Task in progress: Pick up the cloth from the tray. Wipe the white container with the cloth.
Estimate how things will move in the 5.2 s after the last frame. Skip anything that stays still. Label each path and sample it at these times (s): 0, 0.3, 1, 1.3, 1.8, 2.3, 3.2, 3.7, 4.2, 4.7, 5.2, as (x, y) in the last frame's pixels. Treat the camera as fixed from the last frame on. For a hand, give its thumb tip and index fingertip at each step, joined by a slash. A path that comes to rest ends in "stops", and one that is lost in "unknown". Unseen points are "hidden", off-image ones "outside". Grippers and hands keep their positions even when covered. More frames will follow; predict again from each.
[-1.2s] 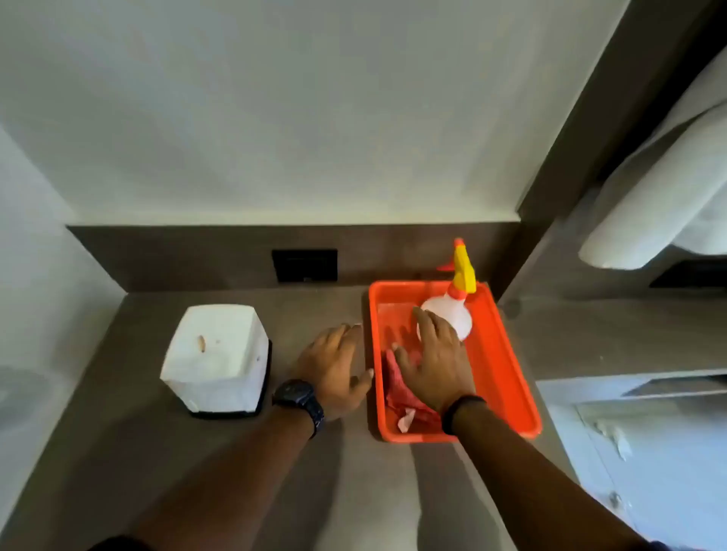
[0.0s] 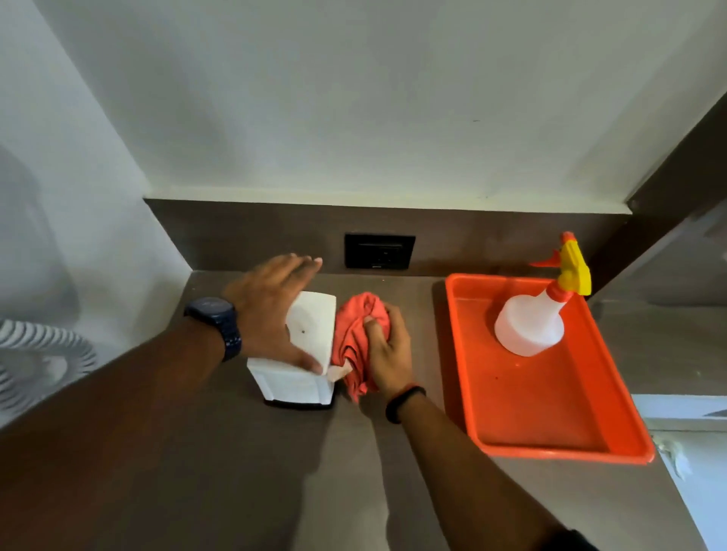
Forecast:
red cloth: (358, 339) (341, 343) (340, 323) (336, 334) (330, 321) (333, 311) (273, 315) (281, 316) (289, 311) (285, 314) (417, 311)
white container with black base: (298, 350) (295, 351) (294, 350) (294, 352) (293, 350) (296, 348) (271, 356) (278, 356) (288, 351) (290, 350) (314, 344)
left hand: (326, 364)/(316, 258) (312, 385)/(317, 284) (314, 383)/(318, 287) (315, 384)/(316, 285) (317, 380)/(316, 286) (320, 376)/(318, 283) (288, 379)/(248, 255) (292, 380)/(255, 259) (298, 378)/(264, 263) (300, 371)/(263, 265) (346, 353)/(325, 264)
right hand: (369, 322)/(364, 313) (345, 331)/(347, 319) (345, 302)/(343, 297) (346, 317)/(343, 309) (340, 301)/(340, 295) (342, 294)/(341, 290) (258, 327)/(264, 312) (266, 326)/(271, 314) (268, 324)/(274, 308) (273, 323)/(276, 301) (416, 292)/(421, 278)

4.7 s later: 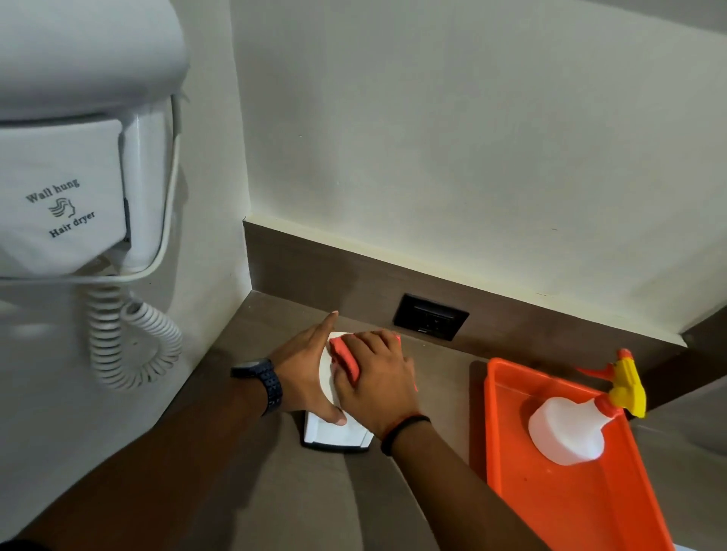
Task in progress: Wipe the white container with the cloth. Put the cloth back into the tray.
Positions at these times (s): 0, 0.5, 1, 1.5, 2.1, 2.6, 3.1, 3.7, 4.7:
red cloth: (357, 359) (471, 389) (441, 403) (393, 416) (395, 407) (392, 412) (393, 400) (393, 368) (537, 473)
white container with black base: (340, 393) (365, 394) (356, 401) (350, 402) (350, 402) (350, 403) (349, 402) (345, 401) (351, 396)
left hand: (347, 417)/(335, 307) (395, 412)/(389, 320) (380, 439)/(375, 329) (369, 438)/(382, 337) (370, 438)/(382, 339) (371, 437)/(383, 340) (372, 439)/(381, 347) (371, 436)/(385, 344) (536, 507)/(518, 410)
right hand: (337, 364)/(340, 343) (470, 369)/(477, 357) (446, 386)/(449, 374) (394, 393)/(390, 382) (398, 390)/(399, 379) (397, 396)/(392, 387) (397, 381)/(395, 373) (391, 348)/(390, 344) (541, 446)/(535, 448)

